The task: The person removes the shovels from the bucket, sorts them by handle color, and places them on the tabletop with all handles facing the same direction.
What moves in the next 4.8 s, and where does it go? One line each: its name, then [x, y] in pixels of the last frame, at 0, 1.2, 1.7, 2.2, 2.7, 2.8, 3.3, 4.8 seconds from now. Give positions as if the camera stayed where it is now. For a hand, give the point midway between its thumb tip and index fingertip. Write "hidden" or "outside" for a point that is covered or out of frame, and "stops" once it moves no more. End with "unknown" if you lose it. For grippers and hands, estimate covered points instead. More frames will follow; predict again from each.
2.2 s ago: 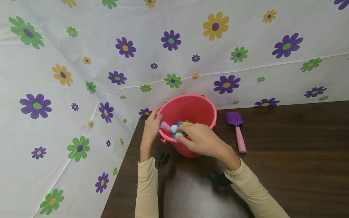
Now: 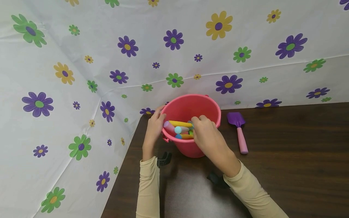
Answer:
light blue toy shovel: [191, 125] [198, 126] [203, 127] [208, 126] [213, 123] [214, 123] [225, 118] [251, 108]
right hand: [193, 128] [193, 128] [200, 124] [212, 120] [222, 119] [224, 119] [240, 114] [278, 104]

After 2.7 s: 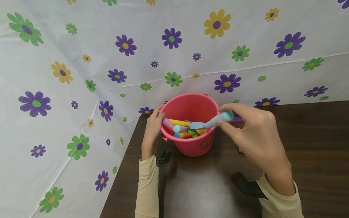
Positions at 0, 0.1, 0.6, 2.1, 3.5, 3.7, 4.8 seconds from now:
light blue toy shovel: [211, 122] [212, 122] [224, 117] [249, 107] [266, 107] [270, 111] [271, 117]
right hand: [220, 119] [222, 118] [238, 113] [276, 102] [289, 100] [289, 104] [290, 114]

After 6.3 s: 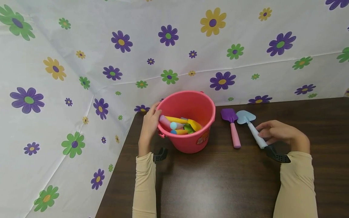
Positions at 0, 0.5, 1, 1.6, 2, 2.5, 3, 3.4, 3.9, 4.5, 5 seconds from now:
right hand: [259, 133] [257, 133] [257, 132] [252, 131] [254, 130] [255, 127] [257, 111] [260, 107] [256, 104] [245, 103] [240, 101]

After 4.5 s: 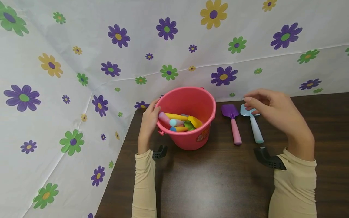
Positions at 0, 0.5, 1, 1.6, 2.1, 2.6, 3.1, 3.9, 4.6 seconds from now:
right hand: [246, 100] [242, 98] [240, 88] [226, 91] [209, 97] [192, 107] [183, 116] [175, 121] [173, 124]

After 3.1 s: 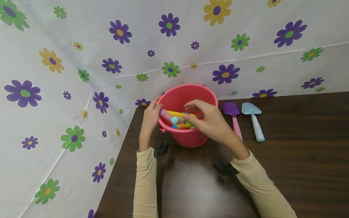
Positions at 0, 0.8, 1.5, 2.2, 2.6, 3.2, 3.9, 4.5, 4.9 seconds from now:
right hand: [185, 113] [177, 119] [175, 122] [175, 120] [171, 120] [172, 121] [169, 123] [173, 122] [177, 123]

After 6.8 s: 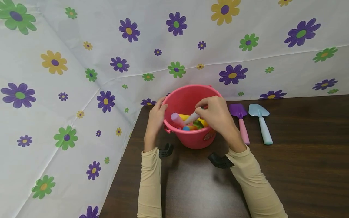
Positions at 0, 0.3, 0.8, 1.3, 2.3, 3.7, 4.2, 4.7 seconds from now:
light blue toy shovel: [192, 118] [196, 111] [204, 109] [208, 106] [217, 93] hidden [262, 81] [275, 88]
right hand: [198, 109] [207, 102] [219, 97] [226, 93] [245, 84] unknown

